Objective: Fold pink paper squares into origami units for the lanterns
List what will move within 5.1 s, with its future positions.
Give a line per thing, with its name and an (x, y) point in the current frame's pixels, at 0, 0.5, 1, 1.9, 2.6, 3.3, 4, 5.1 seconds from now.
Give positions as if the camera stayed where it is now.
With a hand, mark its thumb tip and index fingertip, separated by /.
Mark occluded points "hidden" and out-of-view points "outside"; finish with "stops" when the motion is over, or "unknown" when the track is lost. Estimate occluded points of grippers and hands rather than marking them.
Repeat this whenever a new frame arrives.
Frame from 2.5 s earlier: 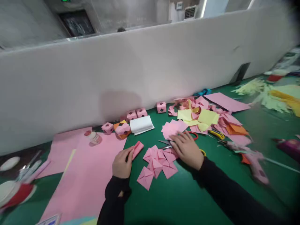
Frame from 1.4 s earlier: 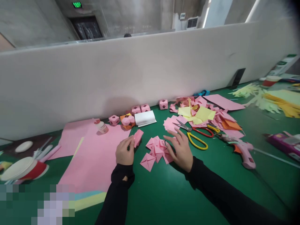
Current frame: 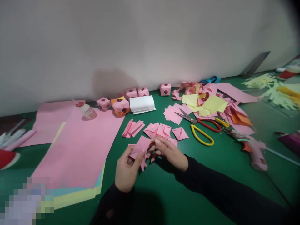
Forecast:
creased pink paper square: (141, 148) (149, 145) (147, 141) (145, 141) (145, 142) (145, 145) (148, 142) (152, 139)
left hand: (145, 151)/(144, 150) (149, 147)/(148, 145) (146, 138)/(141, 133) (146, 138)/(145, 137) (146, 139)/(145, 140) (145, 139)/(148, 143) (149, 141)/(149, 141) (156, 145)/(156, 144)
right hand: (155, 141)/(150, 148) (157, 136)/(154, 142) (153, 138)/(155, 142) (154, 140)/(158, 145) (153, 146)/(152, 145) (151, 146)/(152, 147) (151, 143)/(155, 146) (154, 139)/(157, 143)

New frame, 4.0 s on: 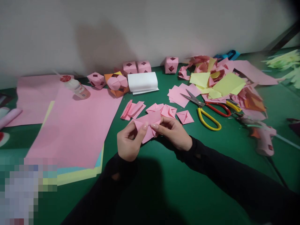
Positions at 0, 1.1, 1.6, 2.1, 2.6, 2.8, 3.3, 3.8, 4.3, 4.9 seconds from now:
creased pink paper square: (148, 126) (152, 122) (146, 125) (147, 123) (146, 122) (146, 125) (151, 119) (152, 118) (151, 119) (154, 119)
left hand: (149, 125)/(149, 125) (157, 130)/(156, 128) (151, 127)/(151, 125) (151, 128)/(150, 132) (149, 128)/(148, 136) (149, 129)/(148, 136) (147, 126)/(145, 129) (150, 127)/(148, 130) (149, 126)/(146, 133) (148, 124)/(145, 131)
right hand: (152, 127)/(155, 130) (155, 123)/(158, 126) (155, 124)/(155, 127) (154, 122)/(161, 130) (155, 123)/(157, 131) (159, 118)/(157, 128) (151, 126)/(154, 132) (150, 127)/(152, 131) (151, 127)/(153, 131) (148, 131)/(153, 132)

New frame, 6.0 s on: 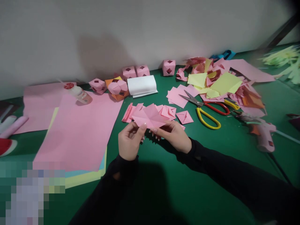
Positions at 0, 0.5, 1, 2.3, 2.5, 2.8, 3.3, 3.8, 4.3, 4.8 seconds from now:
creased pink paper square: (150, 117) (146, 119) (148, 122) (149, 128) (150, 129) (150, 129) (149, 130) (152, 129) (150, 131) (150, 131)
left hand: (146, 124)/(145, 130) (146, 125)/(146, 132) (146, 124)/(147, 129) (151, 127)/(151, 125) (152, 128)/(151, 126) (154, 129)/(152, 128) (151, 128)/(151, 130) (155, 131)/(151, 134) (153, 132)/(154, 134) (155, 132)/(154, 130)
right hand: (149, 133)/(152, 132) (150, 130)/(154, 131) (148, 139)/(148, 136) (158, 121)/(156, 128) (159, 123)/(156, 128) (157, 125)/(156, 126) (151, 130)/(158, 131) (153, 132)/(160, 131) (151, 136)/(160, 132) (151, 136)/(160, 132)

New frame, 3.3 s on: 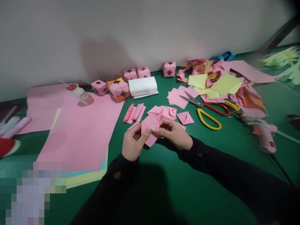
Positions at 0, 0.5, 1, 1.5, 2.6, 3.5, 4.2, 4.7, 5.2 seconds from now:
left hand: (152, 128)/(151, 131) (155, 131)/(152, 134) (154, 132)/(154, 135) (156, 133)/(155, 131) (147, 126)/(145, 131) (151, 129)/(147, 131) (150, 128)/(147, 132) (150, 129)/(149, 130) (152, 131)/(150, 135)

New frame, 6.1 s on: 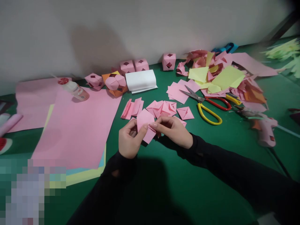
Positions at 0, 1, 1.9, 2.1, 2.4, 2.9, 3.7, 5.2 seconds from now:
creased pink paper square: (146, 125) (144, 125) (146, 126) (146, 127) (139, 120) (142, 123) (145, 125) (140, 124)
left hand: (149, 125)/(147, 124) (147, 123)/(145, 124) (149, 125)/(149, 121) (151, 126)/(152, 126) (141, 119)/(142, 120) (145, 122)/(147, 122) (149, 124)/(149, 123) (146, 123)/(147, 124)
right hand: (150, 126)/(155, 131) (150, 128)/(154, 134) (152, 123)/(157, 130) (156, 117)/(159, 126) (157, 116)/(154, 126) (155, 126)/(154, 127) (150, 128)/(160, 129) (151, 128)/(151, 126)

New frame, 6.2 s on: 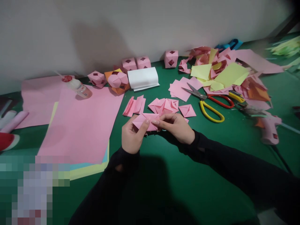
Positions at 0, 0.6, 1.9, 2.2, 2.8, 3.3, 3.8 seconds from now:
left hand: (150, 119)/(148, 123) (151, 120)/(150, 121) (153, 122)/(153, 129) (151, 123)/(152, 121) (152, 121)/(154, 125) (151, 122)/(155, 123) (153, 124)/(158, 125)
right hand: (152, 125)/(156, 127) (153, 125)/(157, 127) (155, 122)/(161, 127) (155, 120)/(156, 122) (155, 120)/(158, 125) (157, 120)/(162, 124) (160, 113)/(160, 122)

